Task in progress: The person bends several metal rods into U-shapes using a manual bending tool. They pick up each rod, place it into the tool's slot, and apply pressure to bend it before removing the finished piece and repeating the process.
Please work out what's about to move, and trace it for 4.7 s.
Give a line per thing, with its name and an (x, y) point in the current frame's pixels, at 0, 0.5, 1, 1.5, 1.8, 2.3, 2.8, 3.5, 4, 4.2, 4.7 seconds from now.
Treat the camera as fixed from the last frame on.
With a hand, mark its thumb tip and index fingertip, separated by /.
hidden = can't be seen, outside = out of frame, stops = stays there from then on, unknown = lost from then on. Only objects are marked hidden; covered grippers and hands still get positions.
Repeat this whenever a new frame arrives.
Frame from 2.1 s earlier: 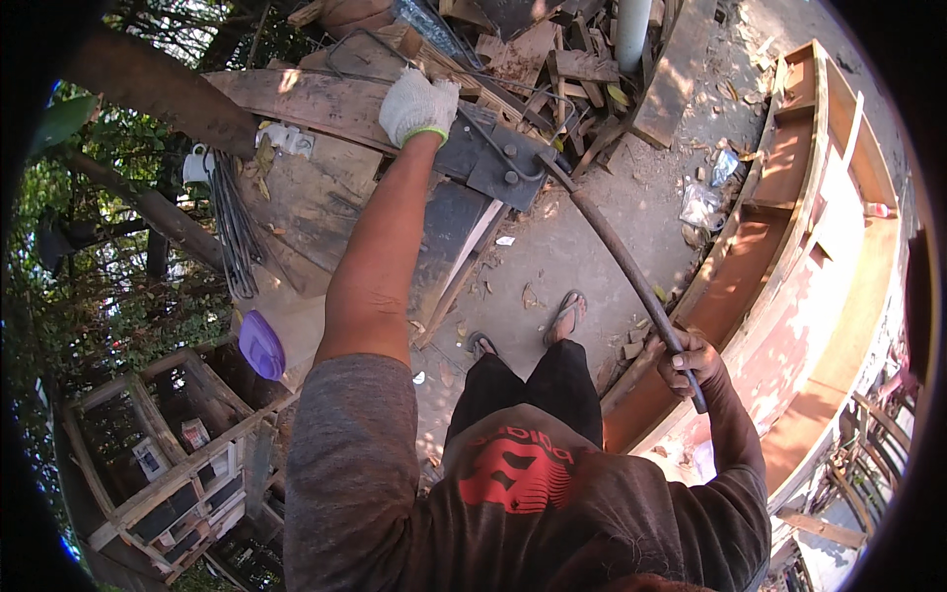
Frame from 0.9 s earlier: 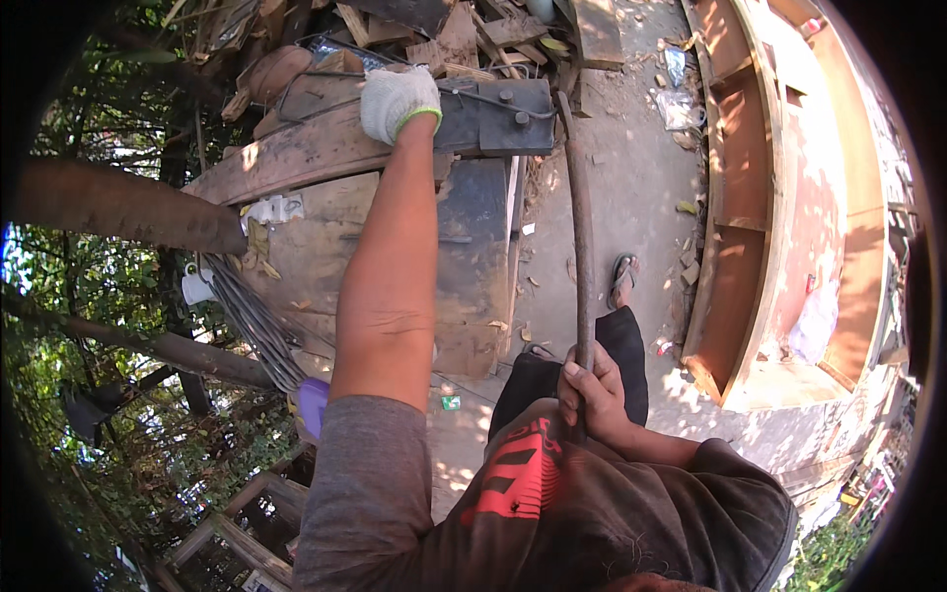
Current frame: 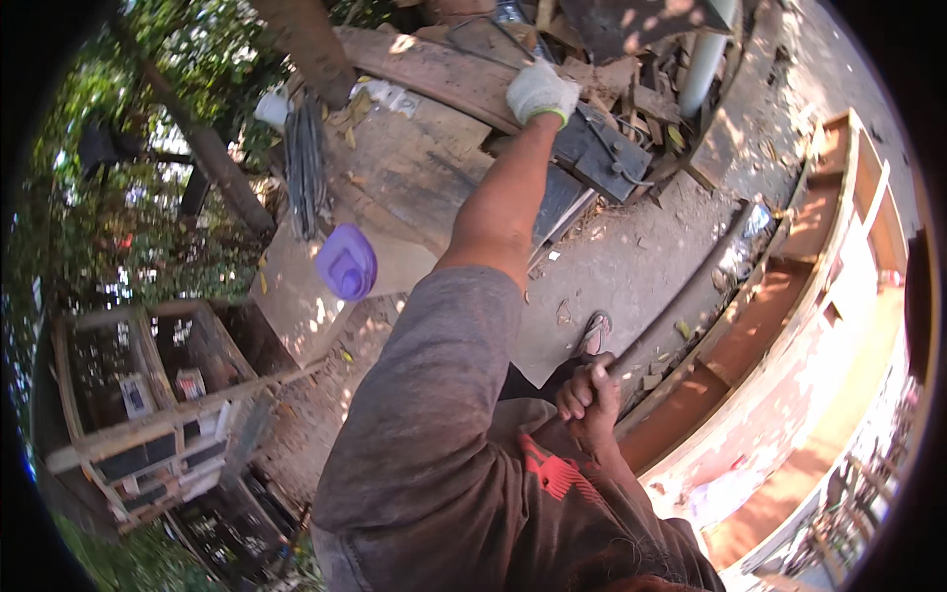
long rusty bending lever pipe: (685, 293) (784, 257) (737, 208) (694, 137) (654, 115) (673, 148) (668, 143) (650, 124) (651, 111) (650, 113) (660, 116)
bent steel rod: (527, 53) (534, 64) (534, 64) (579, 132) (584, 137) (584, 136) (579, 129) (573, 83) stops
left hand: (572, 83)/(539, 64) (552, 316)/(543, 310) (567, 101)/(544, 102) (565, 74)/(523, 63) (559, 75)/(522, 64) (557, 77)/(519, 61) (550, 80)/(516, 60) (620, 212)/(621, 211) (624, 190)/(630, 190) stops
right hand: (602, 364)/(595, 369) (740, 313)/(741, 330) (782, 259)/(793, 264) (726, 116)/(725, 107) (672, 82)/(663, 71) (697, 119)/(694, 110) (691, 113)/(687, 107) (678, 100)/(671, 91) (677, 90)/(670, 77) (672, 93)/(665, 80) (687, 96)/(678, 82)

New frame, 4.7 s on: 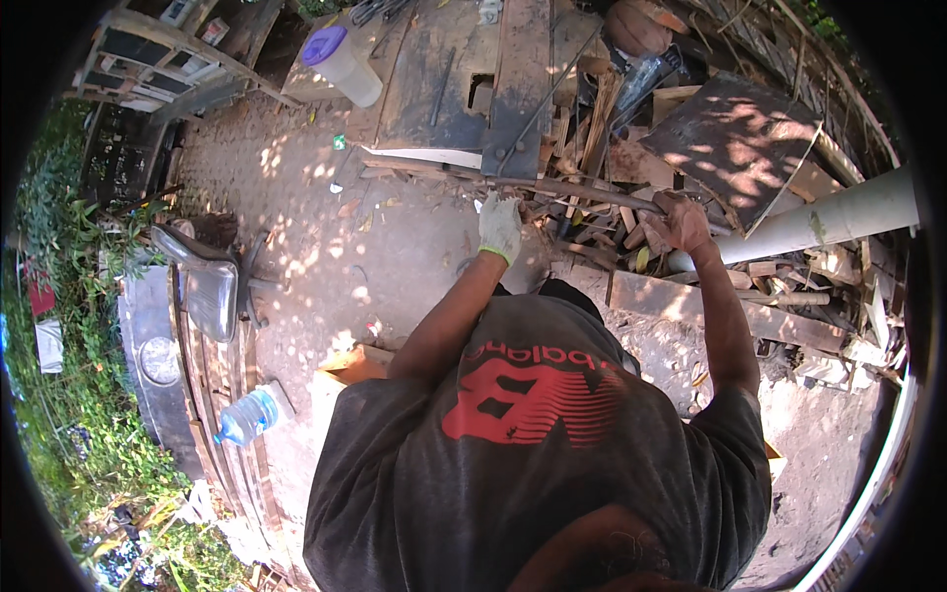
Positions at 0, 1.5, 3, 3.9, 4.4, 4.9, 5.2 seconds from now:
long rusty bending lever pipe: (611, 198) (597, 234) (539, 258) (542, 289) (529, 297) (544, 297) (562, 286)
bent steel rod: (547, 95) (547, 95) (547, 95) (547, 95) (570, 69) stops
left hand: (509, 187)/(513, 196) (507, 188)/(512, 195) (562, 267)/(545, 276) (536, 171)/(529, 169) (566, 96)/(560, 81) stops
right hand: (648, 215)/(658, 204) (622, 264)/(638, 257) (532, 331)/(550, 343) (543, 373)/(555, 392) (532, 383)/(547, 388) (556, 375)/(567, 388) (591, 361)/(601, 380)

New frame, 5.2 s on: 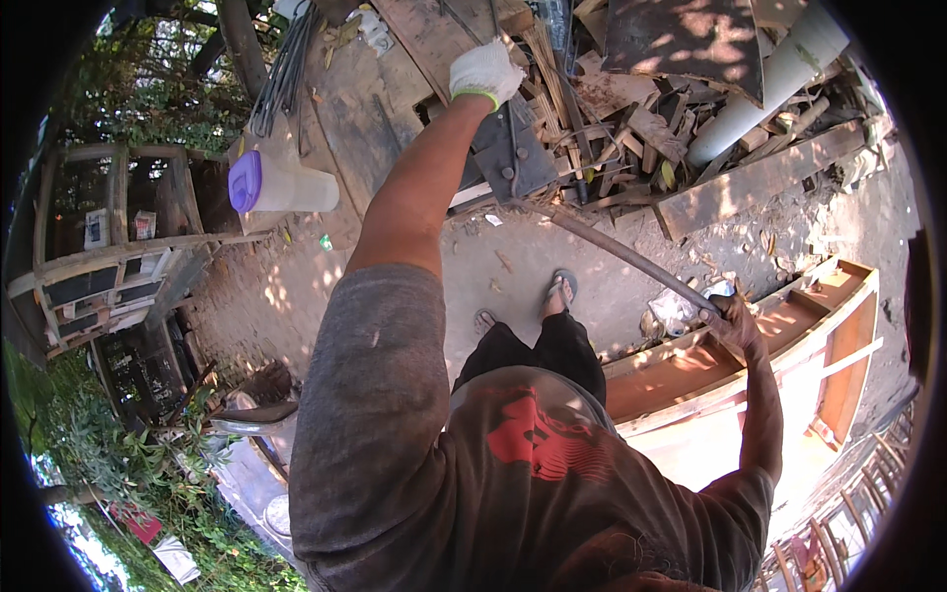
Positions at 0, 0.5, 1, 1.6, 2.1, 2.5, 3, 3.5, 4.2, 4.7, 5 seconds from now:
long rusty bending lever pipe: (633, 258) (644, 229) (618, 266) (601, 286) (521, 301) (532, 311) (541, 310) (516, 308) (516, 304) (471, 285) (435, 250)
bent steel rod: (499, 38) (498, 39) (498, 38) (500, 36) (525, 40) (512, 42) (512, 40) (510, 37) (509, 38) (505, 49) (512, 48)
left hand: (514, 67)/(502, 53) (514, 66)/(498, 55) (513, 67)/(501, 50) (524, 66)/(502, 54) (541, 57)/(524, 41) (534, 61)/(520, 49) (535, 57)/(521, 43) (535, 58)/(518, 42) (534, 59)/(519, 44) (537, 58)/(522, 41) (535, 61)/(517, 50)
right hand: (701, 314)/(715, 324) (717, 255)/(736, 264) (681, 314)/(698, 322) (649, 356)/(664, 371) (496, 399)/(499, 422) (502, 419)/(508, 423) (532, 410)/(528, 421) (505, 414)/(490, 418) (501, 412)/(486, 424) (406, 376)/(405, 385) (330, 308)/(329, 316)

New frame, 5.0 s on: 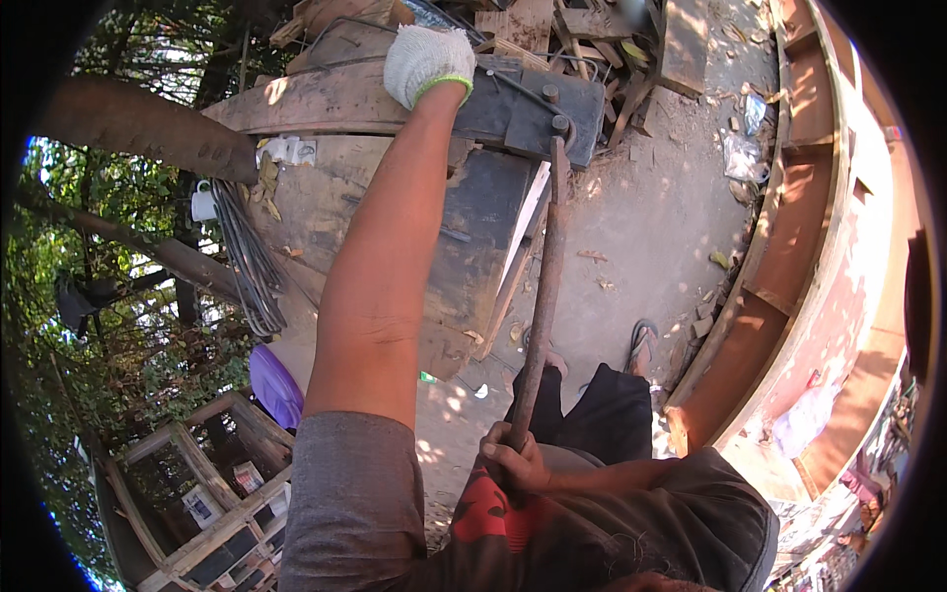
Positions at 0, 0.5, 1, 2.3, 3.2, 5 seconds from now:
long rusty bending lever pipe: (546, 296) (507, 297) (502, 311) (478, 266) (510, 313) (447, 246)
plastic pitcher with purple lid: (278, 385) (278, 385) (278, 385) (232, 187) (240, 191) (242, 188)
left hand: (454, 34)/(427, 44) (471, 32)/(438, 29) (269, 339)/(262, 305) (284, 197)/(255, 167) (295, 184)/(266, 162) (318, 218)/(297, 192)
right hand: (488, 445)/(493, 453) (423, 393)/(422, 410) (449, 382)/(447, 391) (377, 335)/(371, 353) (445, 395)/(445, 412) (338, 272)/(330, 288)

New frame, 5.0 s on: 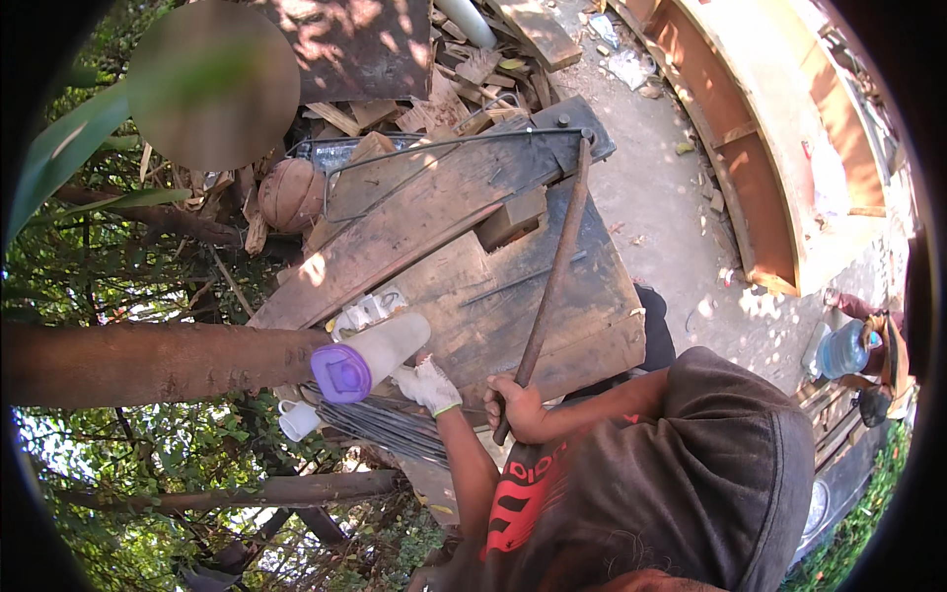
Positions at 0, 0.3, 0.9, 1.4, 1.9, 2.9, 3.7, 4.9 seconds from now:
long rusty bending lever pipe: (555, 289) (557, 300) (551, 282) (597, 300) (590, 305) (552, 309) (536, 302) (489, 317)
left hand: (427, 357)/(391, 352) (425, 360)/(405, 353) (509, 420)/(514, 411) (584, 444)/(595, 445) (576, 456)/(589, 456) (492, 477)/(488, 470) (420, 458)/(427, 450) (400, 418)/(395, 412)
right hand: (491, 375)/(493, 393) (503, 389)/(506, 405) (504, 371)/(514, 389) (589, 319)/(588, 320) (585, 324)/(582, 329) (614, 112)/(602, 121) (558, 68)/(545, 103) (434, 294)/(349, 248)

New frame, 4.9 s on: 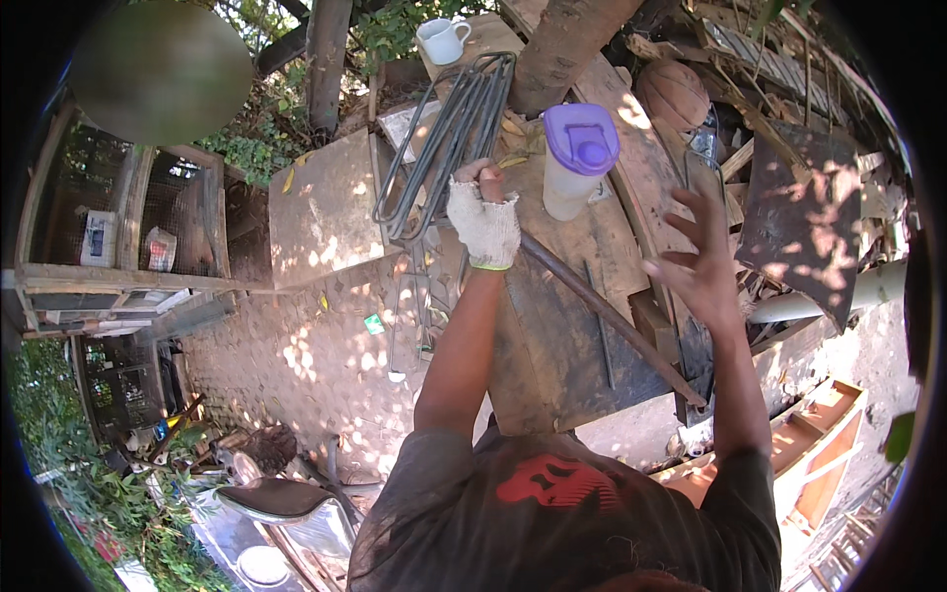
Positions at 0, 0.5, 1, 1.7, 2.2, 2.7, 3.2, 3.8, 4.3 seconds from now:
long rusty bending lever pipe: (592, 299) (584, 296) (590, 300) (586, 329) (607, 297) (598, 297) (584, 300) (577, 343) (579, 314)
plastic pitcher with purple lid: (577, 157) (536, 135) (521, 101) (515, 109) stops
left hand: (484, 174)/(487, 167) (496, 178)/(499, 170) (500, 169)/(504, 159) (506, 141)/(497, 145) (531, 131)/(527, 138) (460, 164)/(486, 188) (428, 197)/(459, 214) (411, 286)/(438, 295) (438, 222)/(454, 233)
right hand: (651, 268)/(700, 192) (532, 190)/(553, 134) (523, 174)/(545, 124) (739, 396)/(717, 372) (738, 391)/(715, 370) (730, 375)/(716, 361) stops

